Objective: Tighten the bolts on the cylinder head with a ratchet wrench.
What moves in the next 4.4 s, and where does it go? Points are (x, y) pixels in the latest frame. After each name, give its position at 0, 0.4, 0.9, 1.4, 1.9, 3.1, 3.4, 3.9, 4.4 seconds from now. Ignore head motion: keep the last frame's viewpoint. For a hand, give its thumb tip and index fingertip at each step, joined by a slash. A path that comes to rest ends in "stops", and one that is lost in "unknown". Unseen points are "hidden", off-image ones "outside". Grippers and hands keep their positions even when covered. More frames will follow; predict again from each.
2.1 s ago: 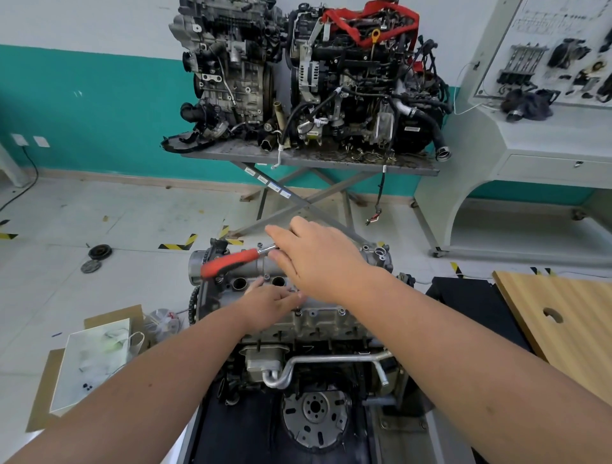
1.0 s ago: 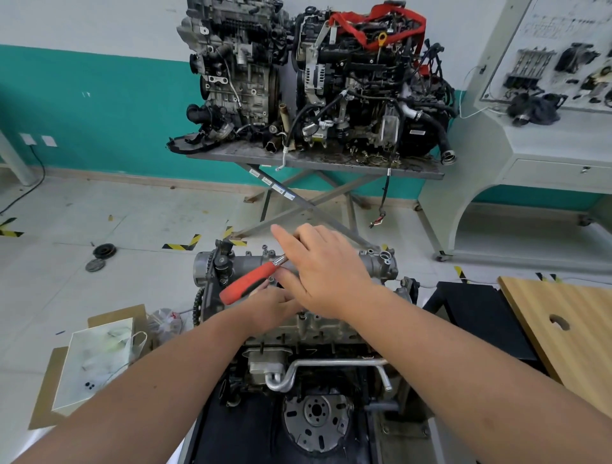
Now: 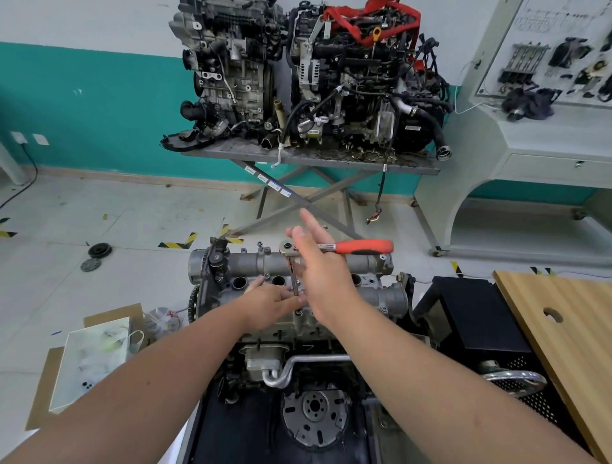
red-handled ratchet wrench with extension: (335, 247) (275, 271) (267, 261) (266, 234) (310, 224) (274, 268) (262, 241) (341, 238) (294, 282)
left hand: (303, 291)/(304, 309) (309, 292)/(301, 310) (292, 292)/(295, 298) (299, 291)/(286, 319) (301, 290)/(301, 298) (286, 293)/(286, 283) (297, 284)/(299, 301) (297, 288)/(300, 299) (291, 284)/(295, 291)
right hand: (293, 229)/(291, 214) (292, 252)/(283, 234) (280, 255)/(278, 226) (284, 232)/(293, 246) (296, 233)/(294, 237) (276, 266)/(282, 218) (281, 239)/(284, 232) (304, 231)/(319, 236) (301, 252)/(285, 237)

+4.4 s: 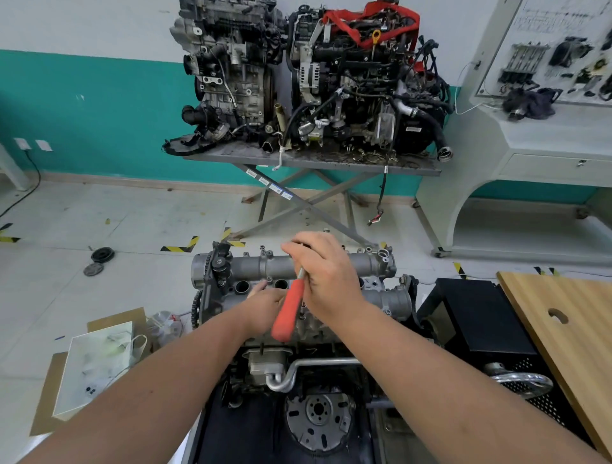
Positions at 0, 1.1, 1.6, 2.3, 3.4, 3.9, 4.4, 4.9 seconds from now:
red-handled ratchet wrench with extension: (296, 286) (294, 225) (338, 245) (268, 264) (344, 267) (277, 277) (274, 272) (272, 270)
left hand: (294, 287)/(298, 294) (300, 288)/(297, 316) (301, 286)/(307, 296) (303, 288)/(308, 305) (299, 281)/(303, 300) (301, 287)/(299, 304) (301, 286)/(302, 305) (300, 286)/(296, 312)
right hand: (304, 256)/(287, 241) (301, 234)/(295, 246) (303, 229)/(298, 219) (288, 255)/(283, 231) (307, 230)/(299, 212) (286, 266)/(283, 237) (285, 263)/(282, 236) (284, 263)/(284, 241)

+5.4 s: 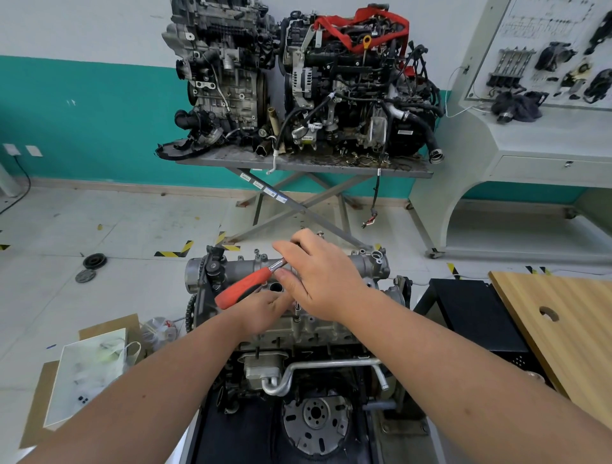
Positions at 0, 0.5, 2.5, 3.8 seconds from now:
red-handled ratchet wrench with extension: (265, 274) (261, 242) (263, 283) (331, 269)
left hand: (295, 288)/(294, 313) (292, 290)/(296, 314) (295, 288)/(293, 296) (300, 293)/(291, 317)
right hand: (276, 266)/(278, 244) (274, 242)/(287, 257) (273, 269)/(249, 244) (296, 238)/(284, 223)

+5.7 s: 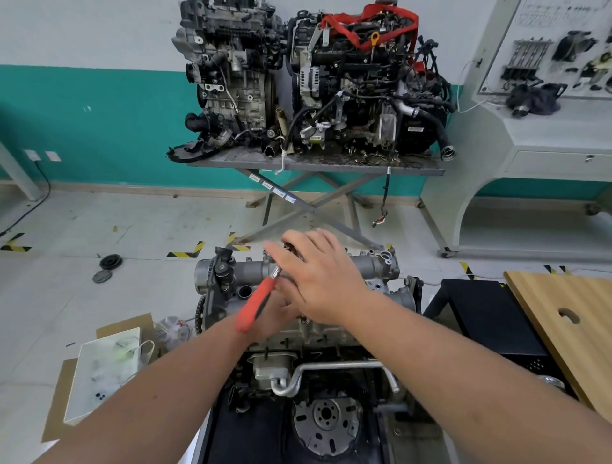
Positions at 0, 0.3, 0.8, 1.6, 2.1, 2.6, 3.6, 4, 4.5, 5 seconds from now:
red-handled ratchet wrench with extension: (268, 284) (255, 253) (301, 222) (327, 278) (260, 249) (287, 233) (275, 282) (256, 246) (337, 233) (280, 283)
left hand: (297, 298)/(299, 281) (316, 304)/(308, 313) (319, 232)/(311, 245) (344, 259)/(320, 257) (291, 233)/(314, 241) (302, 237)/(315, 251) (297, 235)/(314, 223) (291, 240)/(312, 258) (338, 236)/(320, 252) (302, 231)/(316, 229)
right hand: (280, 267)/(272, 241) (274, 252)/(268, 239) (284, 254)/(282, 244) (300, 292)/(292, 290) (293, 305)/(311, 317) (296, 312)/(306, 319) (300, 304)/(302, 308) (292, 312)/(303, 317) (294, 312)/(306, 319) (304, 310)/(302, 301)

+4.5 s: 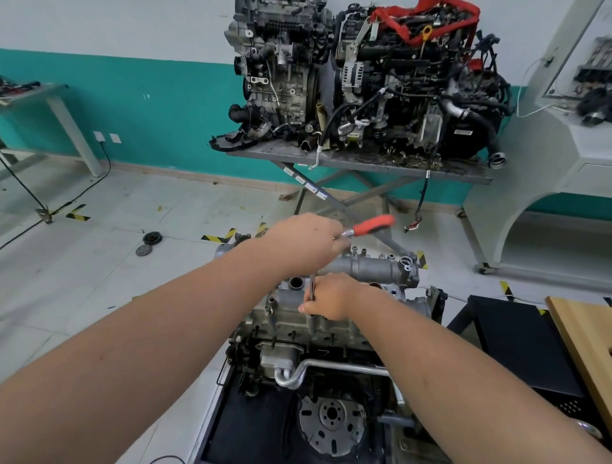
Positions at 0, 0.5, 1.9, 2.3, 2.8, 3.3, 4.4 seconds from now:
red-handled ratchet wrench with extension: (352, 232) (288, 275) (306, 278) (265, 253) (263, 239) (336, 231) (283, 230)
left hand: (351, 234)/(330, 248) (311, 224)/(329, 224) (326, 236)/(327, 229) (301, 229)/(320, 236) (309, 230)/(319, 242) (344, 234)/(343, 256) (300, 228)/(322, 241)
right hand: (301, 306)/(313, 314) (312, 305)/(312, 296) (312, 299)/(311, 313) (300, 304)/(316, 319) (299, 304)/(313, 312) (299, 305)/(310, 311) (301, 304)/(317, 323)

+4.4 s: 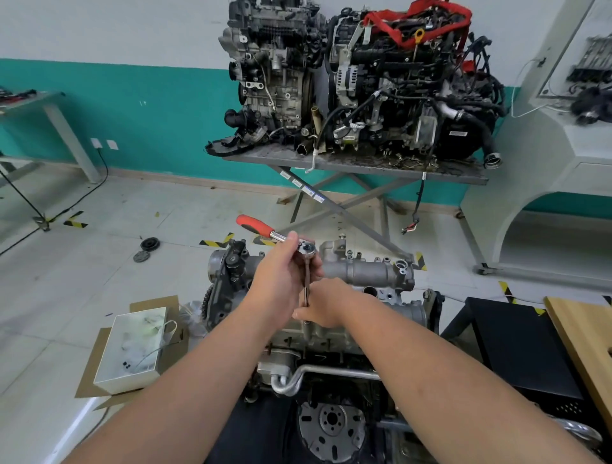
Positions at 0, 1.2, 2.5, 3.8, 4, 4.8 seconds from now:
red-handled ratchet wrench with extension: (275, 235) (278, 278) (351, 280) (314, 223) (345, 249) (267, 244)
left hand: (292, 233)/(314, 247) (294, 235)/(311, 224) (342, 271)/(324, 271) (319, 225)/(313, 246) (341, 252)/(313, 255) (293, 229)/(311, 236)

